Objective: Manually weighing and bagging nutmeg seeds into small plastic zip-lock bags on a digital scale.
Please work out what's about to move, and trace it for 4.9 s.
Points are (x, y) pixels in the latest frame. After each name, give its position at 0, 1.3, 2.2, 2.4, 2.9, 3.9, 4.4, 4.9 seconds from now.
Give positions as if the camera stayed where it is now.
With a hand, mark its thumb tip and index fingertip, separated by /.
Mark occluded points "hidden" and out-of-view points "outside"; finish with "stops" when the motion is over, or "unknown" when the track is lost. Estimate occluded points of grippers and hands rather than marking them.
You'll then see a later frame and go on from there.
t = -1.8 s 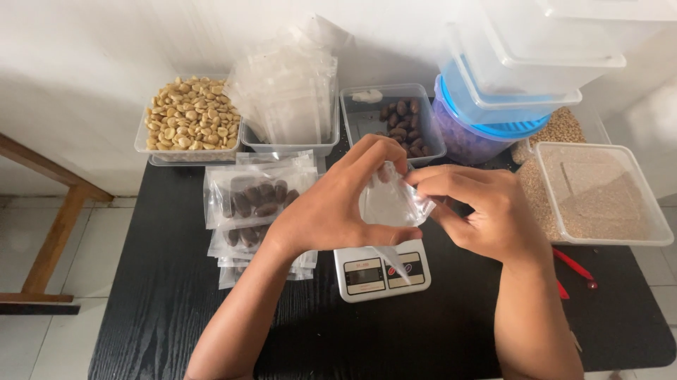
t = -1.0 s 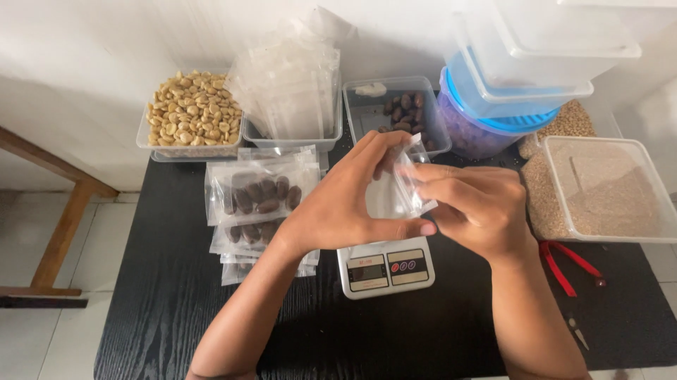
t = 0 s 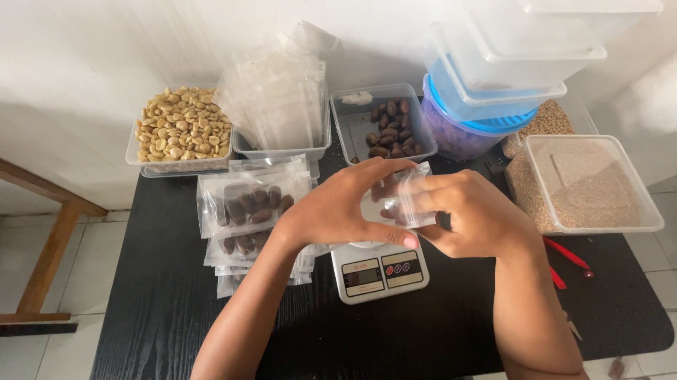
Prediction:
clear zip-lock bag: (402, 197) (358, 134) (355, 134) (355, 136) (366, 161) (379, 151) (390, 154) (402, 164)
handful of brown nutmeg seeds: hidden hidden (373, 153) (374, 149) (393, 112) hidden hidden (465, 159)
left hand: (413, 244)/(419, 164) (374, 153)/(341, 101) (380, 155)/(333, 102) (383, 158)/(333, 102) (398, 183)/(359, 113) (409, 175)/(370, 114) (415, 184)/(378, 116) (423, 192)/(394, 126)
right hand: (410, 226)/(387, 213) (359, 161)/(363, 166) (362, 162)/(366, 165) (358, 157)/(361, 160) (373, 98)/(380, 120) (359, 240)/(372, 213) (427, 171)/(412, 163) (433, 133)/(420, 135)

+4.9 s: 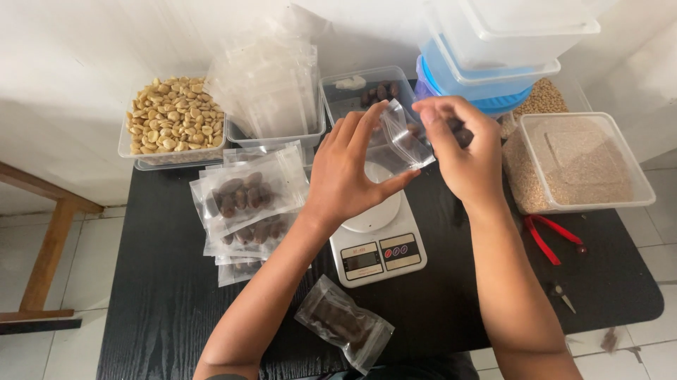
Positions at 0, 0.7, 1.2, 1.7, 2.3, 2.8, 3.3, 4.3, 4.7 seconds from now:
clear zip-lock bag: (397, 142) (399, 145) (394, 179) (378, 193) (385, 173) (434, 170) (435, 179) (423, 162) (421, 160)
filled bag of nutmeg seeds: (343, 322) (343, 322) (343, 322) (318, 321) (271, 303) stops
handful of brown nutmeg seeds: (459, 134) (452, 158) (469, 180) (458, 193) (460, 175) (538, 138) (483, 134) (481, 118) (492, 144)
left hand: (418, 170)/(387, 104) (422, 175)/(389, 101) (380, 266)/(371, 229) (334, 342)/(347, 301) (414, 232)/(354, 138) (461, 217)/(420, 127) (457, 212)/(428, 139) (451, 196)/(408, 112) (447, 191)/(403, 113)
right hand: (426, 109)/(414, 112) (407, 149)/(419, 160) (423, 169)/(447, 188) (412, 185)/(428, 191) (412, 170)/(420, 180) (507, 103)/(485, 141) (516, 95)/(458, 131) (470, 123)/(488, 93) (462, 136)/(440, 132)

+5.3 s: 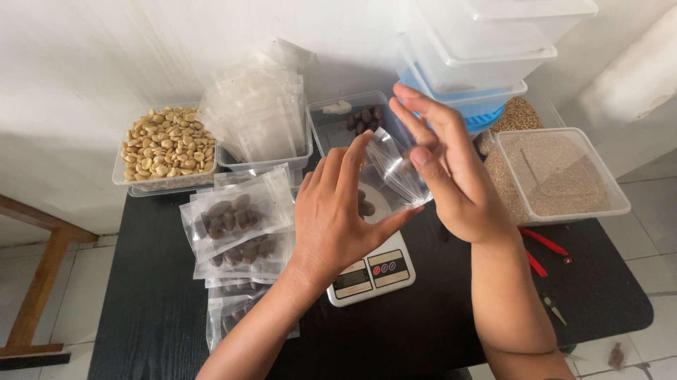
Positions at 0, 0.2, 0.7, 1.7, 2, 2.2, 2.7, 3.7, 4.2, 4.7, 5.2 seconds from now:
clear zip-lock bag: (388, 177) (387, 174) (383, 181) (378, 198) (383, 198) (382, 196) (384, 185) (375, 200) stops
handful of brown nutmeg seeds: (366, 204) (367, 196) (373, 205) (361, 219) (367, 221) (367, 222) (362, 212) stops
left hand: (420, 208)/(368, 134) (418, 204)/(361, 133) (416, 207)/(372, 141) (398, 216)/(386, 213) (401, 208)/(386, 220) (404, 218)/(391, 217) (398, 219)/(384, 206) (353, 239)/(356, 179) (368, 224)/(356, 177) (364, 221)/(356, 180) (378, 230)/(362, 178)
right hand: (419, 152)/(404, 105) (425, 155)/(401, 144) (388, 193)/(389, 194) (400, 184)/(381, 189) (403, 182)/(388, 188) (406, 174)/(392, 184) (410, 168)/(396, 175) (402, 186)/(399, 195) (405, 183)/(419, 191) (405, 185)/(417, 194) (406, 192)/(409, 197)

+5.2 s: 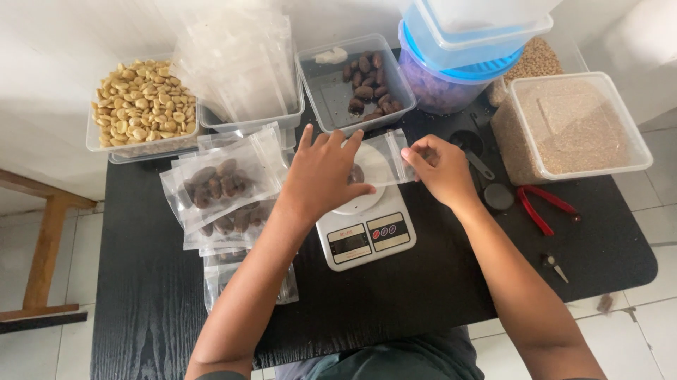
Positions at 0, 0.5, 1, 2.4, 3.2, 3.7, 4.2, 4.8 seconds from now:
clear zip-lock bag: (372, 161) (378, 139) (328, 105) (381, 136) (383, 135) (381, 133) (380, 135) (385, 110)
handful of brown nutmeg seeds: (354, 174) (365, 161) hidden (354, 164) (359, 156) (355, 155) (361, 159) (349, 133)
handful of brown nutmeg seeds: hidden hidden hidden (437, 88) (427, 104) (375, 149) (384, 153) (387, 122)
left hand: (377, 193)/(359, 136) (398, 168)/(367, 105) (355, 114)/(303, 77) (398, 166)/(366, 109) (406, 165)/(367, 104) (404, 163)/(361, 98) (406, 174)/(366, 87) (356, 165)/(342, 90)
right hand: (407, 151)/(410, 156) (434, 102)/(407, 109) (345, 112)/(352, 116) (394, 66)/(405, 96) (412, 65)/(397, 98) (409, 67)/(400, 96) (386, 123)/(394, 140) (422, 94)/(422, 108)

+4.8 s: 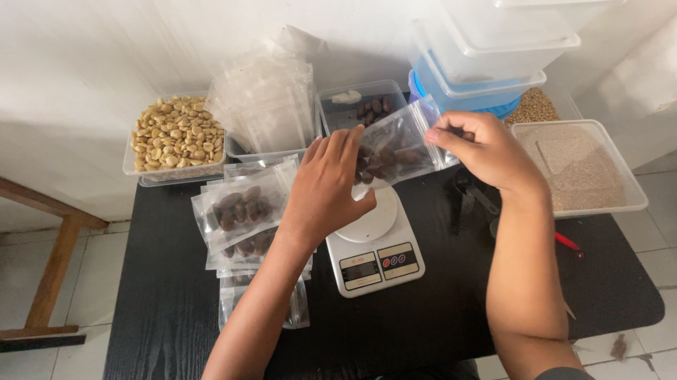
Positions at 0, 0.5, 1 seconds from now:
clear zip-lock bag: (400, 148) (384, 181) (378, 195)
handful of brown nutmeg seeds: (367, 166) (365, 194) (360, 204)
handful of brown nutmeg seeds: (400, 157) (388, 188) (381, 202)
left hand: (371, 195)/(360, 129) (356, 216)/(353, 171) (359, 229)/(349, 176)
right hand: (432, 135)/(432, 147) (417, 168)/(417, 181) (408, 180)/(412, 200)

